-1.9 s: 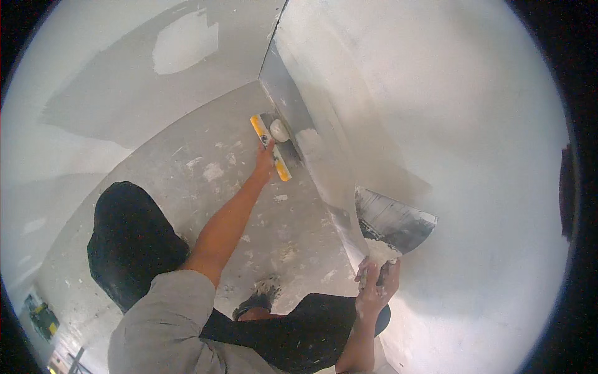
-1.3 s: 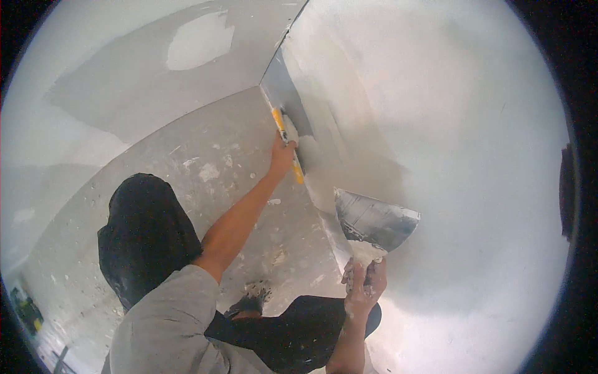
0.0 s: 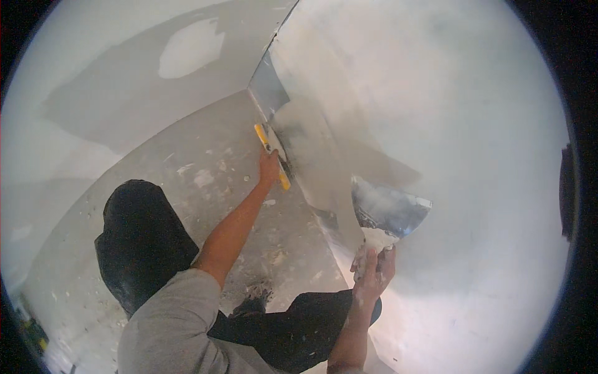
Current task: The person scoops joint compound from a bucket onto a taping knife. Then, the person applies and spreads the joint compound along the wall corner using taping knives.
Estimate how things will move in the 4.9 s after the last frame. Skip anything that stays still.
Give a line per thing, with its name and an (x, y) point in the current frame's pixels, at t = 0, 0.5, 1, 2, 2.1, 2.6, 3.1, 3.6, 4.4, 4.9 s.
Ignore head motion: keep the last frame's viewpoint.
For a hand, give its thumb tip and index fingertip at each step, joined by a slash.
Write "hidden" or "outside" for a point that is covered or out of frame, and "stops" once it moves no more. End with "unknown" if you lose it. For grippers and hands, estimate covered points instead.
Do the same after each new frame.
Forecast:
wide yellow-handled skimming blade: (276, 155) (322, 143) (300, 118) (255, 266) (269, 219) (245, 148) (251, 159) (263, 158) (209, 81) (218, 104)
plaster-caked metal taping knife: (386, 218) (390, 225) (433, 242) (288, 277) (306, 225) (348, 189) (320, 218) (311, 225) (313, 202) (261, 81)
left hand: (284, 151)/(276, 142) (330, 142)/(311, 124) (296, 107)/(299, 103) (243, 217)/(272, 214) (231, 177)/(262, 181) (236, 135)/(246, 137) (250, 152)/(253, 154) (266, 149)/(262, 141) (194, 63)/(206, 57) (210, 94)/(214, 96)
right hand: (377, 249)/(379, 240) (375, 252)/(377, 245) (406, 278)/(411, 262) (333, 287)/(348, 277) (327, 262)/(332, 247) (328, 204)/(336, 205) (304, 230)/(306, 239) (301, 246)/(308, 245) (305, 230)/(301, 223) (257, 112)/(255, 112)

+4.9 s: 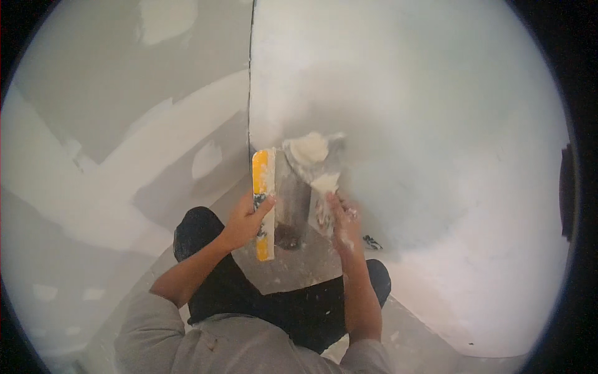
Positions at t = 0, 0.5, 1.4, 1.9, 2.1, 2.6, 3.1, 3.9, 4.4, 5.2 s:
wide yellow-handled skimming blade: (281, 203) (249, 185) (240, 188) (247, 150) (259, 124) (186, 165) (239, 250) (187, 150) (209, 120) (350, 229)
plaster-caked metal taping knife: (318, 165) (308, 198) (314, 214) (320, 221) (331, 216) (287, 231) (305, 186) (310, 247) (311, 247) (417, 298)
left hand: (271, 196)/(271, 195) (230, 169)/(243, 171) (239, 179)/(241, 180) (239, 131)/(240, 132) (248, 103)/(250, 105) (164, 157)/(176, 157) (219, 236)/(226, 240) (185, 149)/(186, 145) (220, 127)/(207, 115) (346, 245)/(341, 221)
right hand: (329, 200)/(322, 200) (323, 212)/(323, 200) (323, 233)/(327, 237) (328, 245)/(335, 237) (337, 243)/(340, 234) (311, 249)/(305, 248) (308, 235)/(309, 223) (313, 267)/(320, 259) (317, 272)/(326, 267) (398, 326)/(399, 319)

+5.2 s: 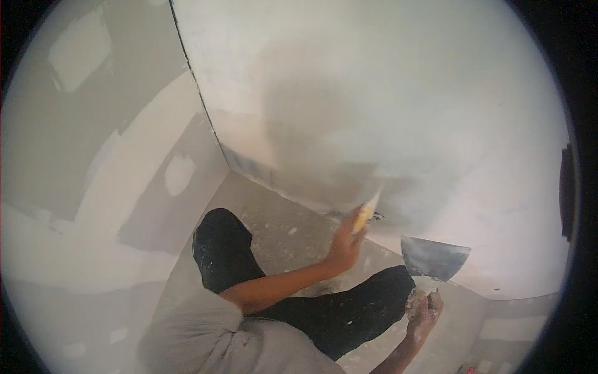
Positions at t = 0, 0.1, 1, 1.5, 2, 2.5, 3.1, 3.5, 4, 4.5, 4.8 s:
wide yellow-handled skimming blade: (366, 211) (315, 208) (302, 248) (276, 249) (260, 239) (293, 268) (292, 252) (266, 211) (274, 204) (276, 187) (287, 159)
plaster-caked metal taping knife: (433, 264) (424, 258) (352, 213) (343, 218) (295, 248) (305, 223) (342, 217) (434, 186) (395, 253) (387, 250) (391, 230)
left hand: (365, 227)/(357, 206) (317, 219)/(312, 216) (282, 233)/(291, 230) (250, 233)/(266, 230) (249, 243)/(243, 231) (264, 262)/(267, 253) (260, 245)/(270, 236) (250, 205)/(255, 203) (272, 197)/(269, 196) (273, 173)/(265, 169) (277, 146)/(271, 143)
right hand: (420, 290)/(419, 285) (423, 281)/(418, 277) (348, 243)/(355, 232) (356, 237)/(357, 224) (321, 263)/(316, 269) (325, 252)/(323, 250) (371, 231)/(368, 216) (439, 227)/(437, 215) (406, 279)/(405, 278) (408, 268)/(405, 266) (410, 254)/(407, 249)

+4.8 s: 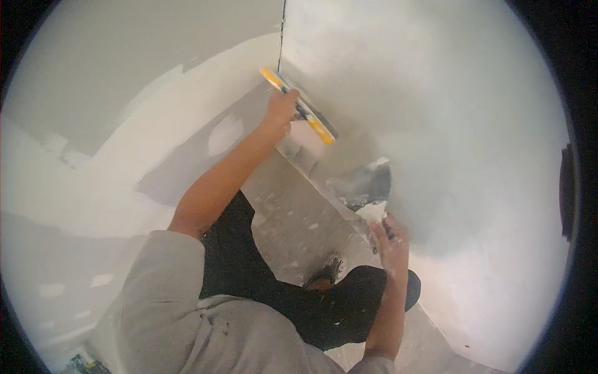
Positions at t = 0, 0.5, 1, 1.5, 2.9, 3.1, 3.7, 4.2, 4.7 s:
wide yellow-handled skimming blade: (300, 106) (242, 144) (251, 147) (252, 178) (281, 155) (275, 149) (296, 105) outside (180, 76)
plaster-caked metal taping knife: (365, 192) (349, 191) (303, 128) (324, 151) (370, 162) (363, 166) (360, 157) (365, 155) (372, 136)
left hand: (295, 91)/(292, 91) (230, 138)/(233, 134) (239, 141)/(244, 141) (231, 147)/(256, 159) (280, 144)/(274, 142) (275, 139)/(268, 135) (296, 92)/(285, 87) outside (159, 68)/(167, 64)
right hand: (376, 223)/(377, 221) (365, 215)/(358, 213) (328, 158)/(316, 163) (359, 182)/(350, 156) (391, 194)/(396, 180) (384, 197)/(387, 183) (381, 188)/(385, 175) (383, 173)/(390, 168) (404, 160)/(403, 169)

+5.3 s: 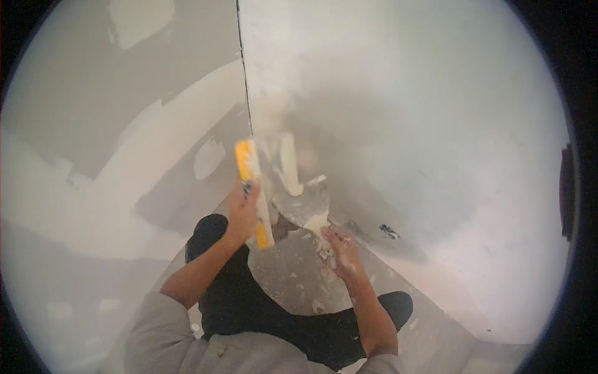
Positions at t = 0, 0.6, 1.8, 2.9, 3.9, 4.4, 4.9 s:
wide yellow-handled skimming blade: (267, 190) (229, 214) (238, 180) (236, 163) (269, 243) (253, 251) (203, 165)
plaster-caked metal taping knife: (306, 205) (288, 209) (315, 249) (303, 249) (303, 239) (337, 201) (319, 237)
left hand: (256, 188)/(252, 177) (211, 197)/(226, 200) (239, 172)/(236, 171) (230, 152)/(227, 149) (260, 243)/(246, 229) (251, 240)/(238, 234) (214, 169)/(201, 165)
right hand: (326, 231)/(320, 233) (309, 234)/(306, 214) (333, 266)/(335, 261) (314, 258)/(313, 248) (324, 243)/(317, 245) (354, 215)/(344, 212) (341, 243)/(334, 243)

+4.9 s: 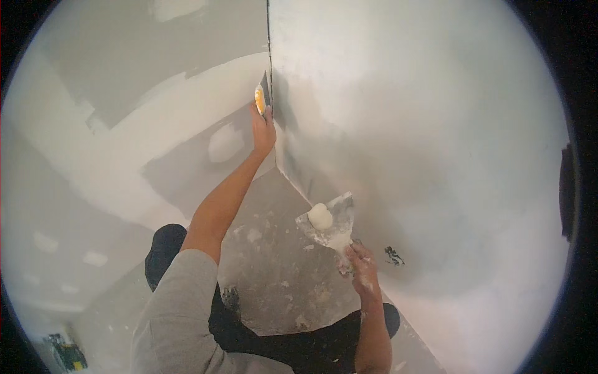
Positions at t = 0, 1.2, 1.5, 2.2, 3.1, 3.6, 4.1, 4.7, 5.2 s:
wide yellow-handled skimming blade: (263, 96) (281, 58) (346, 113) (259, 121) (279, 122) (312, 178) (275, 88) (340, 194) (269, 146)
plaster-caked metal taping knife: (330, 224) (343, 241) (346, 242) (335, 251) (338, 260) (345, 255) (338, 253) (364, 254) (349, 218)
left hand: (270, 104)/(261, 97) (284, 65)/(275, 57) (340, 122)/(331, 107) (265, 124)/(256, 118) (285, 131)/(275, 118) (320, 174)/(311, 165) (283, 92)/(275, 86) (340, 194)/(336, 181) (276, 149)/(270, 146)
right hand: (349, 245)/(343, 244) (359, 264)/(351, 262) (362, 266)/(355, 263) (351, 271)/(345, 271) (354, 277)/(347, 275) (359, 273)/(351, 271) (355, 271)/(349, 270) (372, 267)/(365, 264) (363, 235)/(358, 235)

